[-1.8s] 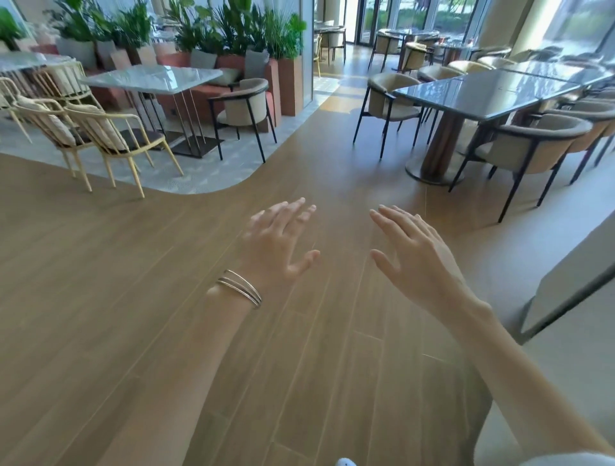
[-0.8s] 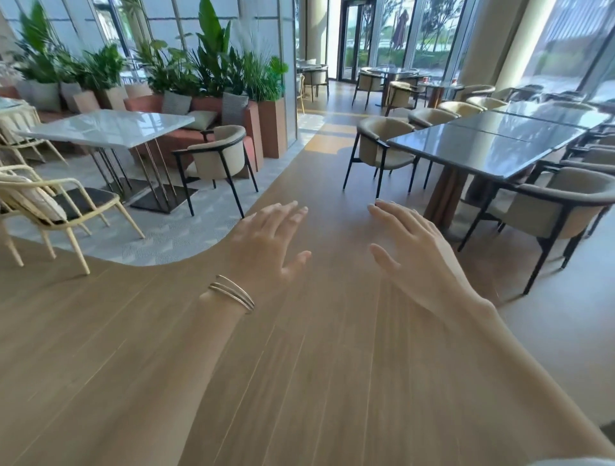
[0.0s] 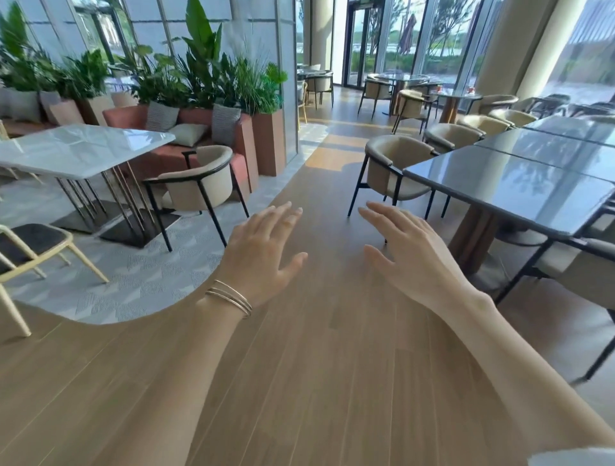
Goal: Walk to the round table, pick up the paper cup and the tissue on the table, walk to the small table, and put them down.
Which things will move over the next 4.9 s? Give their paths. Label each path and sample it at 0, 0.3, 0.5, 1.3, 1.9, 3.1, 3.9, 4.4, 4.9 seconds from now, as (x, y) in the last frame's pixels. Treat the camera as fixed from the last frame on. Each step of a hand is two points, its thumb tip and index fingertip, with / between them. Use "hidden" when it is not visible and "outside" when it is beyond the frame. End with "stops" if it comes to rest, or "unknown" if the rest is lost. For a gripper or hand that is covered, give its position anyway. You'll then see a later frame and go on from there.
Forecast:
left hand: (302, 252)/(295, 210) (299, 208)/(296, 180) (293, 172)/(292, 149) (301, 111)/(299, 98) (303, 120)/(304, 114) (325, 99)/(326, 97) (326, 87)/(327, 84) (333, 81)/(332, 78) (332, 80)/(331, 78)
right hand: (364, 246)/(361, 206) (335, 208)/(333, 180) (325, 172)/(324, 150) (322, 108)/(323, 95) (317, 121)/(316, 113) (335, 98)/(334, 94) (335, 87)/(335, 82) (340, 80)/(340, 76) (337, 79)/(337, 76)

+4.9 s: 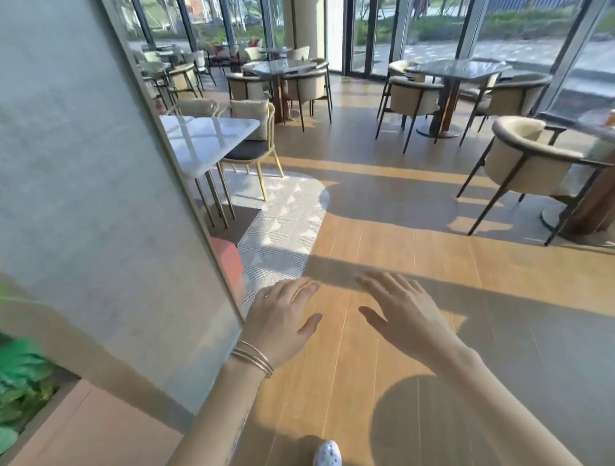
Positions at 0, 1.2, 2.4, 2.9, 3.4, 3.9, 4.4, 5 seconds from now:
left hand: (318, 315)/(315, 285) (293, 106)/(288, 95) (337, 59)/(337, 45) (355, 60)/(358, 45) (391, 65)/(397, 50) (461, 55)/(467, 40) (520, 59)/(528, 46) (560, 54)/(571, 42)
right hand: (361, 310)/(357, 277) (313, 105)/(308, 89) (355, 64)/(356, 45) (374, 64)/(376, 45) (414, 67)/(419, 48) (482, 65)/(489, 45) (540, 67)/(549, 50) (579, 57)/(591, 41)

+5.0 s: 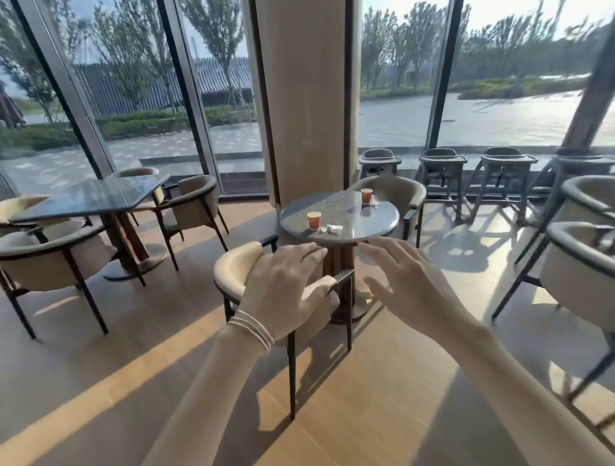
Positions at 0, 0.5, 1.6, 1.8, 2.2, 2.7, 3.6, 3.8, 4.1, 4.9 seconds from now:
red paper cup: (314, 220) (314, 220) (314, 220) (314, 220) (314, 220) (314, 220) (321, 219) (318, 219) (312, 224) (354, 216)
large crumpled white tissue: (334, 230) (334, 230) (334, 230) (334, 230) (334, 230) (333, 225) (348, 222) (349, 221) (349, 221) (376, 214)
small crumpled white tissue: (322, 231) (322, 231) (322, 231) (322, 231) (322, 231) (322, 231) (322, 231) (322, 231) (324, 230) (368, 218)
left hand: (326, 285)/(321, 248) (346, 262)/(343, 244) (329, 194)/(326, 186) (325, 200)/(321, 193) (322, 205)/(316, 200) (319, 213)/(311, 207) (324, 216)/(317, 209) (322, 216)/(314, 208) (316, 220)/(306, 213) (359, 213)/(348, 206)
right hand: (367, 281)/(363, 246) (377, 261)/(373, 242) (350, 191)/(346, 182) (347, 197)/(342, 190) (342, 200)/(336, 195) (334, 217)/(328, 214) (342, 227)/(339, 225) (337, 226)/(332, 224) (326, 233)/(322, 231) (375, 221)/(367, 218)

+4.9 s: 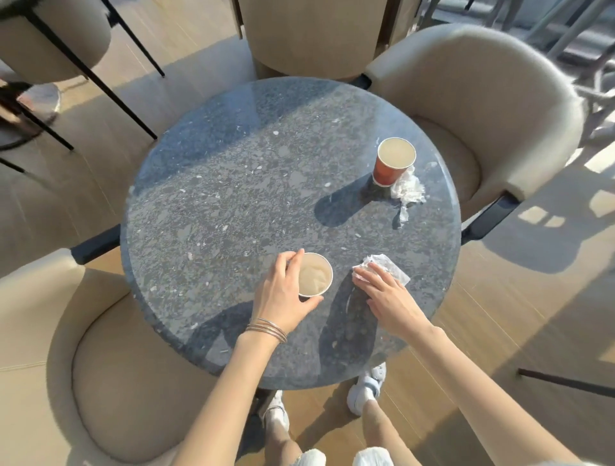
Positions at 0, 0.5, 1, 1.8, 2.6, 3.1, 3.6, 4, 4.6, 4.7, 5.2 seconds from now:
red paper cup: (312, 275) (371, 237) (412, 128) (387, 156) (371, 219) (354, 231) (350, 235) (350, 227) (355, 227) (361, 229) (447, 238)
large crumpled white tissue: (386, 269) (429, 232) (423, 239) (423, 239) (409, 231) (386, 220) (385, 239) (383, 190) (377, 211) (384, 217) (494, 274)
small crumpled white tissue: (360, 269) (398, 236) (401, 233) (401, 233) hidden hidden hidden hidden hidden hidden hidden
twisted crumpled white tissue: (407, 190) (407, 190) (407, 190) (407, 190) (395, 210) (378, 197) (378, 197) (371, 199) hidden hidden hidden
left hand: (321, 295)/(300, 247) (383, 256)/(357, 214) (421, 154)/(398, 98) (398, 173)/(376, 138) (385, 238)/(357, 199) (368, 251)/(339, 211) (364, 251)/(334, 213) (365, 245)/(334, 207) (369, 246)/(341, 206) (372, 249)/(348, 207) (444, 260)/(453, 208)
right hand: (371, 296)/(354, 273) (408, 259)/(395, 230) (433, 219)/(425, 188) (421, 220)/(411, 187) (411, 226)/(399, 209) (402, 221)/(389, 208) (392, 253)/(380, 241) (389, 204)/(376, 193) (381, 226)/(373, 218) (387, 233)/(380, 225) (487, 277)/(491, 265)

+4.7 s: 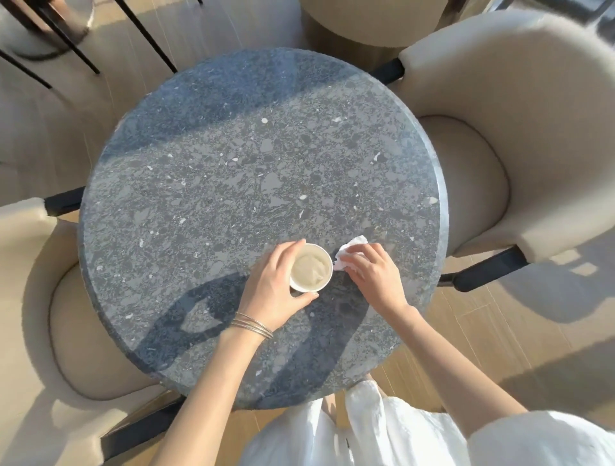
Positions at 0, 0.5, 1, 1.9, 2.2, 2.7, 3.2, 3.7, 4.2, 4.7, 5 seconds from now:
red paper cup: (310, 268) (391, 316) outside outside hidden hidden hidden hidden hidden hidden hidden
large crumpled white tissue: (351, 252) (437, 362) outside outside outside hidden hidden hidden hidden hidden hidden
left hand: (316, 294)/(303, 240) (378, 340)/(408, 283) outside unknown
right hand: (350, 270)/(344, 259) (428, 364)/(437, 354) outside outside unknown

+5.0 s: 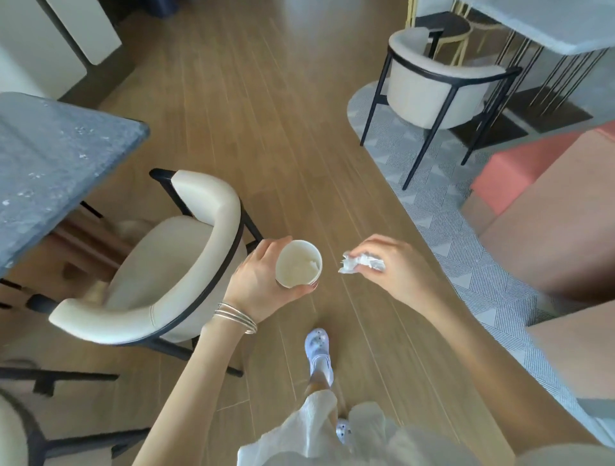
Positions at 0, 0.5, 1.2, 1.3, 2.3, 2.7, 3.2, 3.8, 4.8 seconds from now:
red paper cup: (298, 265) (276, 135) (249, 54) (245, 42) outside outside outside outside outside
large crumpled white tissue: (361, 263) (318, 126) (280, 44) (275, 32) outside outside outside outside outside
left hand: (315, 287)/(292, 238) (287, 147)/(269, 118) (261, 60)/(240, 45) (257, 48)/(236, 33) outside outside outside outside outside
right hand: (356, 267)/(351, 259) (316, 129)/(310, 125) (279, 45)/(274, 44) (274, 33)/(269, 31) outside outside outside outside outside

